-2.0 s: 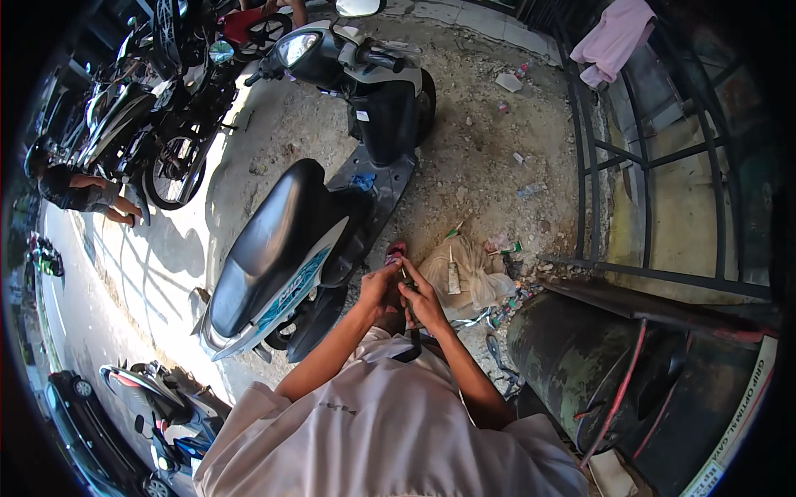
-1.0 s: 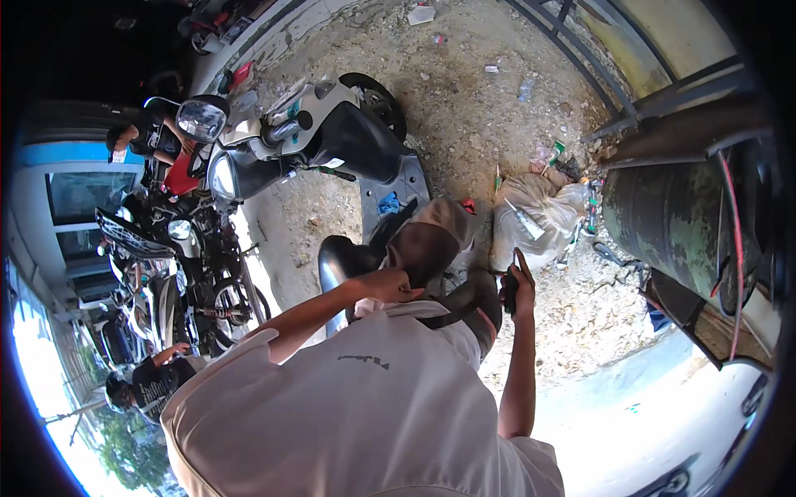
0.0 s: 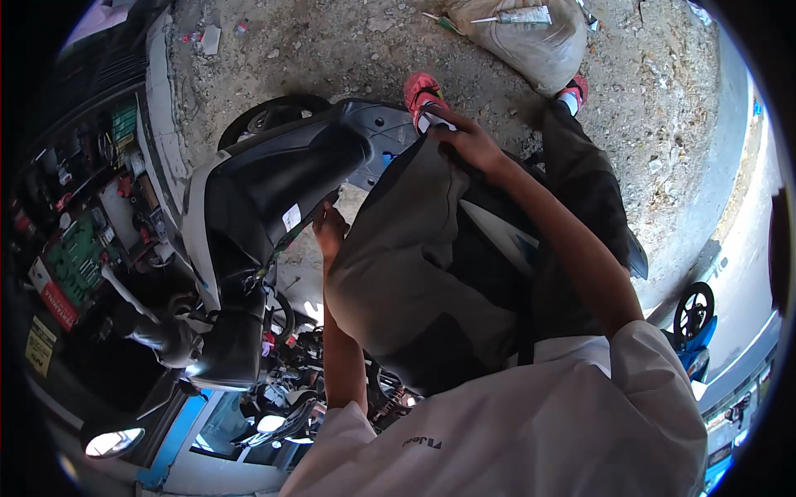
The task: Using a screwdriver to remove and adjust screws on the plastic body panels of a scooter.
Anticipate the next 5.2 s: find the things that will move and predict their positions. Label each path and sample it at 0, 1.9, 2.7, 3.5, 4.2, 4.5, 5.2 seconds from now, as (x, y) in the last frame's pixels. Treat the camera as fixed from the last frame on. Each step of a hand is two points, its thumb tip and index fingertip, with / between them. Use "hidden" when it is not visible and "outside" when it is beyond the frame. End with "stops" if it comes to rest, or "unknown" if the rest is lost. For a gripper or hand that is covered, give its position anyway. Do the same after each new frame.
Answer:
dark green-handled screwdriver: (445, 134) (361, 134) (360, 118) (362, 116) (357, 124) stops
left hand: (328, 201)/(336, 195) (339, 127)/(342, 126) (342, 118)/(352, 113) (346, 114)/(358, 113) (341, 122)/(359, 116) stops
right hand: (434, 135)/(429, 113) (347, 124)/(349, 129) (367, 120)/(373, 117) (364, 114)/(373, 108) (360, 122)/(364, 130) (364, 131)/(370, 121) (354, 119)/(354, 127)

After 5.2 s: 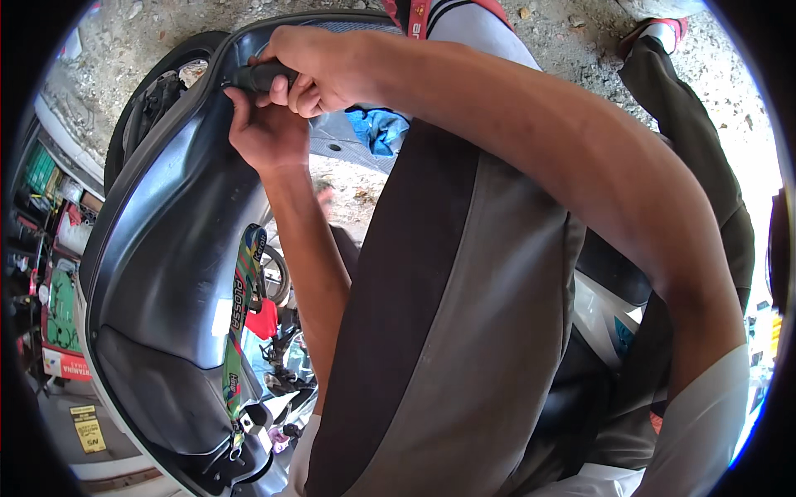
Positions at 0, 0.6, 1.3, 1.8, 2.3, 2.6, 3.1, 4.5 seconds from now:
dark green-handled screwdriver: (262, 78) (251, 68) (262, 80) (253, 79) (250, 80) (246, 84) stops
left hand: (229, 90)/(258, 68) (223, 90)/(249, 73) (243, 85)/(261, 67) (221, 98)/(240, 79) (231, 97)/(254, 68) (228, 93)/(252, 64) (220, 99)/(239, 62) (222, 107)/(248, 80)
right hand: (252, 82)/(261, 97) (249, 59)/(254, 71) (272, 92)/(281, 63) (259, 86)/(278, 82) (254, 77)/(280, 59) (273, 118)/(280, 80) (261, 111)/(271, 88) (254, 101)/(272, 87)

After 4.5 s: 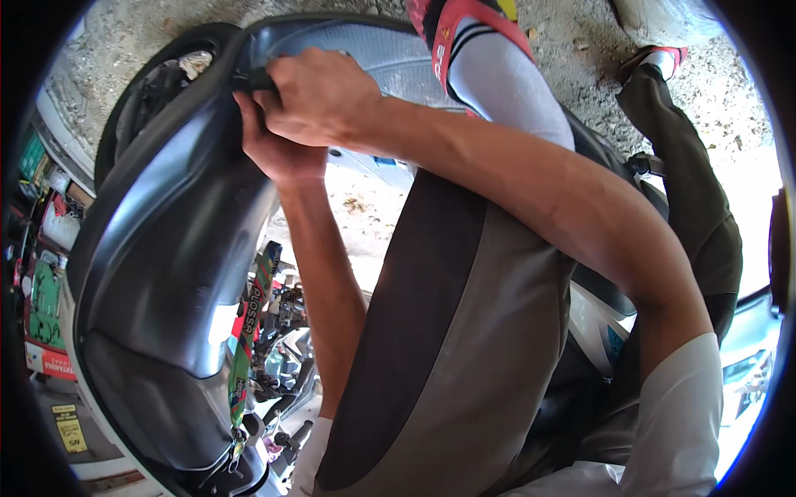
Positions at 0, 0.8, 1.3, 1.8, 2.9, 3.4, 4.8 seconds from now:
left hand: (234, 102)/(266, 76) (408, 304)/(406, 289) (466, 333)/(483, 317) (441, 307)/(465, 295) unknown

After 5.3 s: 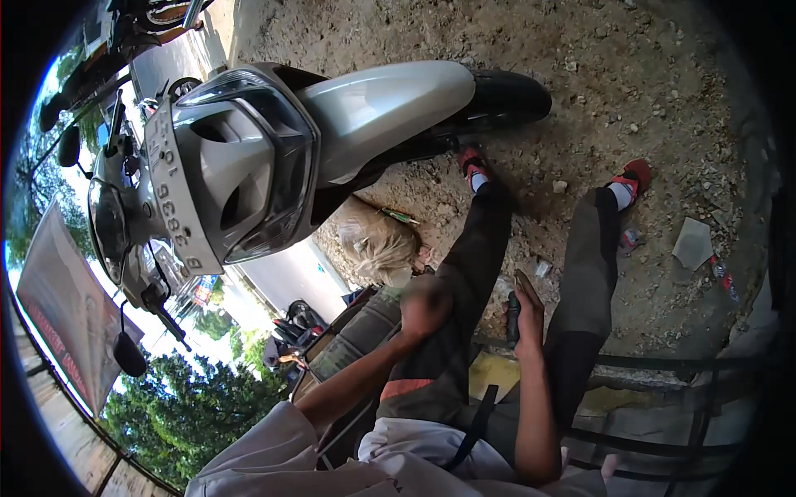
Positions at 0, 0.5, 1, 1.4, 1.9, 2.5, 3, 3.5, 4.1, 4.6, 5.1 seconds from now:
dark green-handled screwdriver: (512, 317) (522, 333) (528, 330) (538, 320) (537, 334) (587, 343) (642, 319) (421, 313) (342, 255) (305, 226) (300, 245)
left hand: (448, 293)/(439, 294) (443, 296)/(430, 306) (441, 296)/(430, 307) (446, 289)/(435, 298) (460, 296)/(451, 303) (443, 368)/(441, 351) (358, 358)/(367, 346) (314, 347)/(322, 340) (296, 317)/(299, 315) (236, 270)/(237, 263) (223, 233)/(224, 229)
right hand: (518, 283)/(518, 267) (530, 308)/(522, 299) (539, 311)/(524, 304) (547, 304)/(533, 295) (530, 302)/(525, 291) (582, 310)/(576, 319) (628, 295)/(631, 282) (408, 315)/(412, 291) (328, 226)/(334, 212) (298, 226)/(302, 211) (291, 238)/(297, 226)

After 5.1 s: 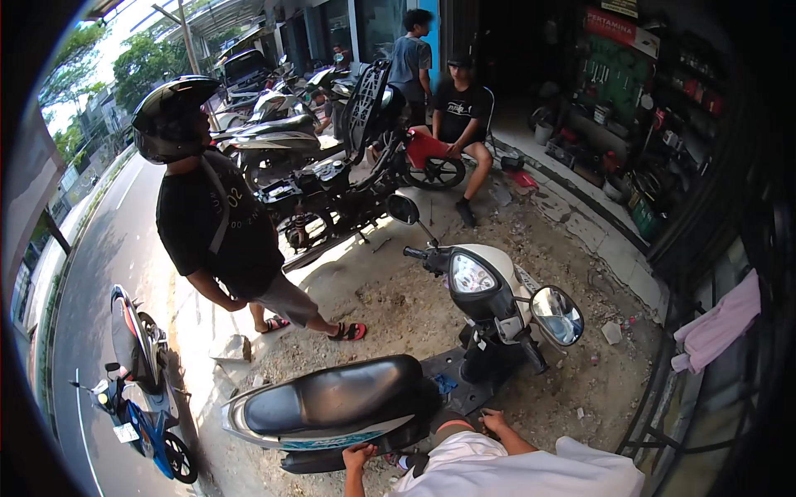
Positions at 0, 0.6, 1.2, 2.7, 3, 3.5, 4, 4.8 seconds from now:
dark green-handled screwdriver: (486, 425) (500, 436) (513, 421) hidden hidden hidden hidden (503, 417)
left hand: (372, 448)/(370, 446) (361, 403)/(365, 397) (340, 407)/(342, 402) stops
right hand: (479, 420)/(481, 410) (492, 424)/(489, 424) (501, 413)/(502, 404) (480, 420)/(481, 411) (477, 415)/(478, 406) (481, 412)/(482, 403) (479, 412)/(480, 404) (488, 413)/(487, 404)

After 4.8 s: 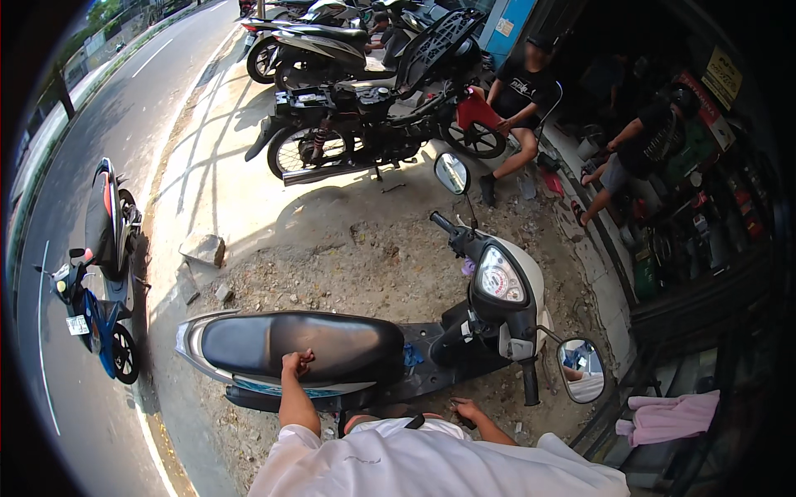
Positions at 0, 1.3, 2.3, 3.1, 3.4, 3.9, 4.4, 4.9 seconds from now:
dark green-handled screwdriver: (463, 416) (367, 434) (387, 432) (459, 386) (483, 383) (448, 392) (414, 403) (378, 407)
left hand: (309, 353)/(309, 353) (305, 357)/(311, 357) (357, 368)/(362, 372) (480, 361)/(484, 365) (495, 354)/(498, 357) (460, 369)/(466, 374) (417, 378)/(421, 382) (370, 405)/(376, 408)
right hand: (451, 408)/(451, 398) (372, 429)/(375, 424) (399, 421)/(413, 414) (470, 370)/(487, 363) (488, 368)/(502, 367) (454, 382)/(461, 381) (417, 392)/(423, 391) (372, 405)/(380, 394)

